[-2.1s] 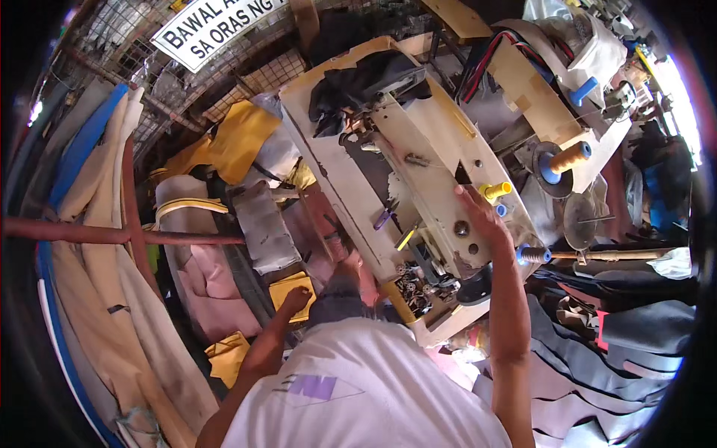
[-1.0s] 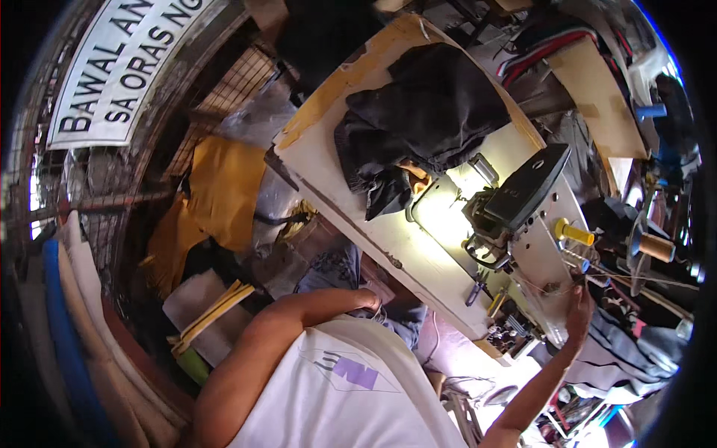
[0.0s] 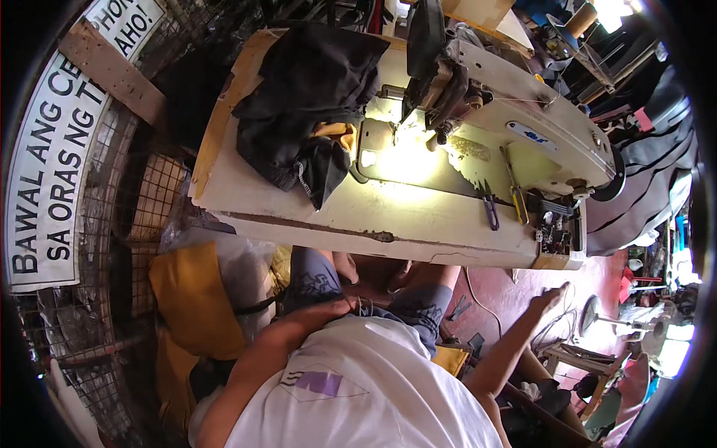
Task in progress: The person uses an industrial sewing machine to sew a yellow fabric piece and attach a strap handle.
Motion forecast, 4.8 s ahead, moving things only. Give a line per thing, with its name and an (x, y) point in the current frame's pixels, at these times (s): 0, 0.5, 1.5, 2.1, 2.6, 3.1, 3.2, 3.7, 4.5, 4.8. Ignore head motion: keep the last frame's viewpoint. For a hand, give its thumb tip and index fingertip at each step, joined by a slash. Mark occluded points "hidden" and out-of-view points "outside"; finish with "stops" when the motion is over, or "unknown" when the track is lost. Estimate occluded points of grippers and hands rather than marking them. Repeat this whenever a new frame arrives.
black cloth garment: (307, 106) (307, 106) (360, 70) (269, 128) (390, 218) (385, 243) (376, 247) (271, 278) (236, 381) hidden
left hand: (373, 309)/(371, 307) (347, 288)/(352, 279) (380, 77)/(372, 49) (263, 142)/(266, 103) (405, 269)/(412, 237) (409, 260)/(416, 225) (400, 257)/(405, 224) (276, 280)/(255, 267) (239, 385)/(242, 374) (231, 367)/(226, 360)
right hand: (569, 280)/(569, 279) (561, 267)/(550, 258) (460, 224)/(476, 204) (460, 222)/(476, 202) (422, 232)/(437, 196) (433, 238)/(433, 231) (431, 238)/(425, 225) (425, 198)/(421, 188) (434, 198)/(431, 189) (435, 199)/(433, 188)

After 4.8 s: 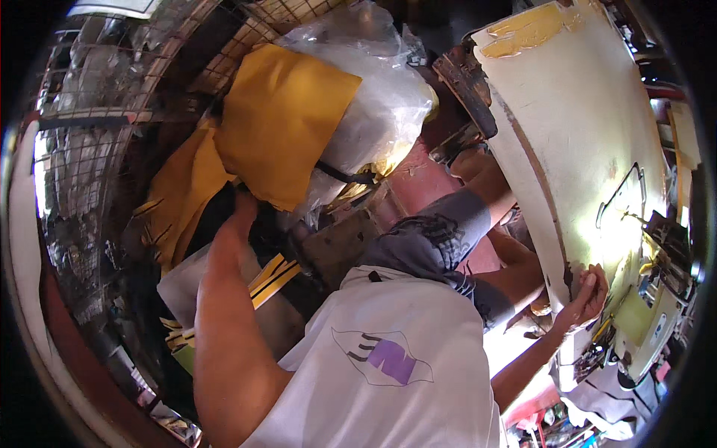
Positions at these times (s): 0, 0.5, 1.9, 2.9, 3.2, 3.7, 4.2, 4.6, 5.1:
yellow fabric panel: (285, 123) (285, 123) (285, 123) (289, 121) (289, 124) (282, 101) (559, 204) (570, 264) (590, 254)
left hand: (251, 202)/(252, 191) (257, 182)/(255, 167) (338, 111)/(327, 101) (269, 94)/(265, 95) (286, 92)/(276, 92) (275, 68)/(265, 56) (530, 316)/(562, 295) (577, 203)/(597, 173) (584, 196)/(605, 162)
right hand: (594, 278)/(597, 267) (588, 271)/(594, 263) (585, 264)/(590, 259) (583, 262)/(589, 257) (582, 262)/(589, 256) (578, 262)/(584, 254) (560, 301)/(561, 281) (571, 320)/(585, 316) (597, 304)/(607, 299)

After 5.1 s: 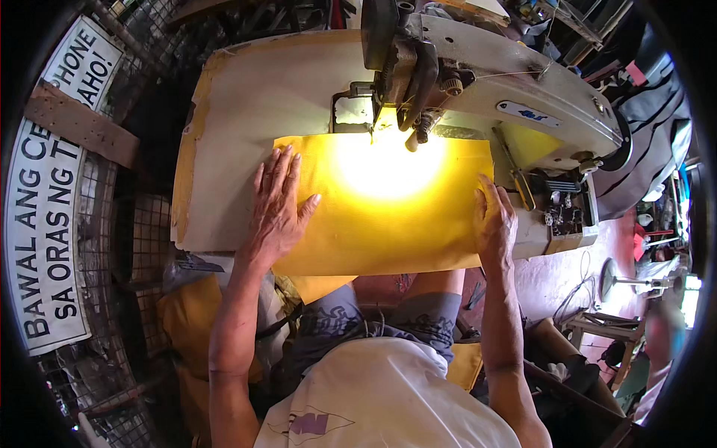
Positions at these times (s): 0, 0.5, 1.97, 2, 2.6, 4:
yellow fabric panel: (381, 207) (290, 243) (314, 207) (314, 207) (313, 209) (308, 196)
left hand: (318, 195)/(299, 155) (269, 160)/(271, 130) (311, 173)/(301, 134) (312, 170)/(302, 132) (335, 181)/(334, 148) (331, 133)/(330, 105)
right hand: (480, 194)/(483, 176) (352, 347)/(335, 330) (417, 227)/(425, 203) (418, 221)/(426, 198) (387, 142)/(397, 148) (411, 181)/(414, 161)

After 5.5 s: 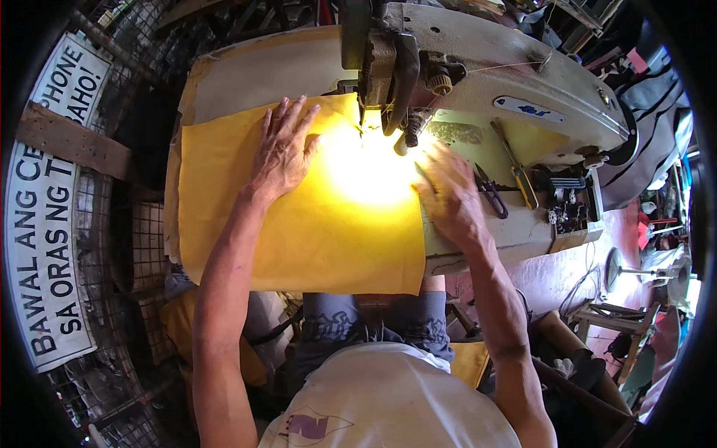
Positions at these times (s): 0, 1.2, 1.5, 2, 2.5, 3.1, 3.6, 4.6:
yellow strap with black stripe: hidden outside outside (277, 431) (276, 430) outside (281, 434) (239, 411)
left hand: (321, 137)/(315, 105) (226, 376)/(223, 375) (291, 438)/(283, 435) (290, 441)/(289, 436) (288, 438)/(288, 435) (299, 439)/(292, 435) (297, 441)/(289, 434) (289, 384)/(290, 380)
right hand: (423, 183)/(422, 162) (482, 167)/(478, 152) (484, 167)/(479, 153) (480, 168)/(477, 155) (480, 170)/(476, 157) (477, 174)/(473, 161) (477, 175)/(473, 161) (391, 313)/(383, 280)

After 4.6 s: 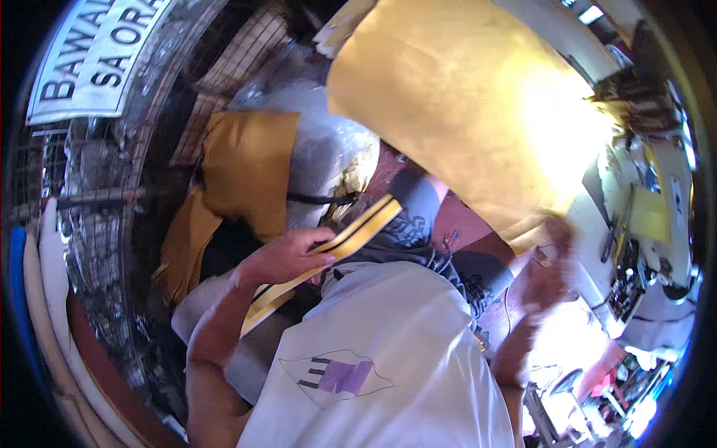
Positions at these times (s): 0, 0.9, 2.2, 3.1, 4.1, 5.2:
yellow strap with black stripe: (319, 260) (583, 239) (557, 202) (541, 213) (567, 203) (565, 208)
left hand: (337, 259)/(337, 254) (506, 90)/(506, 89) (555, 134)/(564, 127) (559, 135)/(567, 131) (547, 125)/(559, 139) (564, 147)/(569, 138)
right hand: (524, 252)/(546, 218) (558, 355)/(551, 363) (572, 154)/(579, 160) (574, 157)/(576, 153) (572, 180)/(572, 163) (562, 187)/(569, 166)

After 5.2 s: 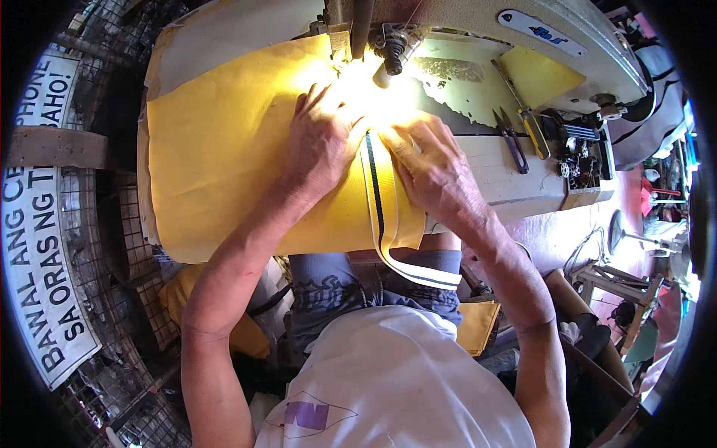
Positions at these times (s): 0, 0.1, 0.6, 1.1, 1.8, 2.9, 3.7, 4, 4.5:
yellow strap with black stripe: (380, 218) (380, 218) (385, 234) (402, 231) (396, 242) (432, 138) stops
left hand: (371, 121)/(368, 107) (368, 120)/(365, 106) (369, 129)/(357, 122) (362, 130)/(350, 126) (345, 179)/(346, 190) (341, 106)/(335, 104) (328, 132)/(329, 122) (327, 134)/(325, 127) (331, 130)/(329, 121)
right hand: (402, 159)/(389, 135) (402, 162)/(390, 134) (390, 143)/(394, 129) (365, 148)/(364, 146) (362, 227)/(367, 155) (356, 108)/(354, 94) (384, 118)/(387, 111) (377, 127)/(380, 115) (376, 119)/(379, 113)

